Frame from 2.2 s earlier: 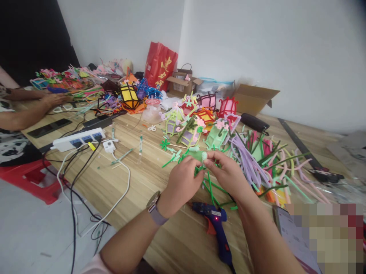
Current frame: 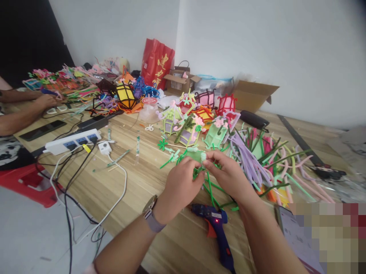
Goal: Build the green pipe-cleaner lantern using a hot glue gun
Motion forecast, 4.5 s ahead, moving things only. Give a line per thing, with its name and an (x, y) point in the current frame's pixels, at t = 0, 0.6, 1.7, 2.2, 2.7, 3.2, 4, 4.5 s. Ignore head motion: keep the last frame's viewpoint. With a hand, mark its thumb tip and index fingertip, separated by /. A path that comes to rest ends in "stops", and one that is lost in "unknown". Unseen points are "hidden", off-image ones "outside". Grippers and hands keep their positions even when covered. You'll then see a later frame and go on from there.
green pipe-cleaner lantern: (194, 159) (192, 161) (188, 172) (188, 172) stops
blue hot glue gun: (216, 222) (216, 222) (216, 222) (216, 222) (216, 222) (216, 222) (222, 223) (261, 207)
left hand: (201, 171)/(200, 171) (199, 169)/(199, 170) (193, 155)/(195, 153) (193, 154)/(195, 152) (193, 154)/(195, 152) (192, 154)/(195, 153) (196, 157)/(196, 154) (195, 158)/(194, 154)
right hand: (203, 161)/(204, 164) (202, 161)/(203, 162) (202, 161)/(200, 162) (202, 161)/(200, 162) (202, 161)/(199, 162) (202, 158)/(200, 158) (221, 232)/(226, 242) (245, 210)/(240, 209)

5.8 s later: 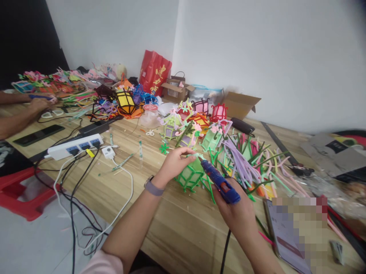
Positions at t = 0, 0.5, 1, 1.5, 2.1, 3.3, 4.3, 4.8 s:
blue hot glue gun: (221, 184) (220, 184) (221, 186) (221, 186) (231, 188) (222, 227) (223, 220) (223, 220)
right hand: (214, 186)/(217, 191) (214, 186)/(216, 190) (214, 185)/(217, 192) (214, 185)/(218, 193) (218, 187)/(220, 184) (224, 242)/(223, 243) (205, 159)/(204, 164) (204, 160)/(204, 165)

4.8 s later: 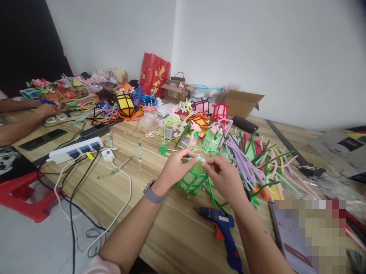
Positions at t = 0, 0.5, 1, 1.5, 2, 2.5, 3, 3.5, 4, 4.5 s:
right hand: (202, 161)/(203, 166) (203, 162)/(204, 167) (203, 161)/(205, 168) (203, 162)/(203, 167) (203, 161)/(201, 162) (202, 161)/(201, 165) (202, 162)/(201, 165) (202, 162)/(202, 165) (212, 160)/(208, 161) (210, 167)/(203, 164)

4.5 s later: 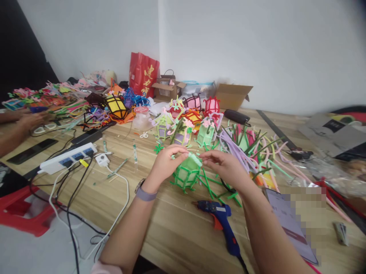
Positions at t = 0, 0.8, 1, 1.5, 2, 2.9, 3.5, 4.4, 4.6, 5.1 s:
right hand: (203, 161)/(197, 159) (201, 160)/(197, 161) (202, 160)/(197, 160) (202, 157)/(200, 158) (193, 158)/(194, 161) stops

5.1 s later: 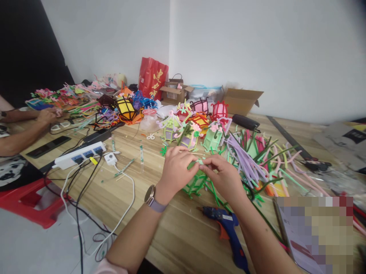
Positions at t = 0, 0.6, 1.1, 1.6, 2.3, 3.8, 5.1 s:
left hand: (196, 163)/(197, 163) (195, 162)/(196, 162) (197, 161)/(197, 163) (197, 163)/(199, 164) (187, 152)/(187, 165) (195, 163)/(198, 161) (195, 162)/(197, 160)

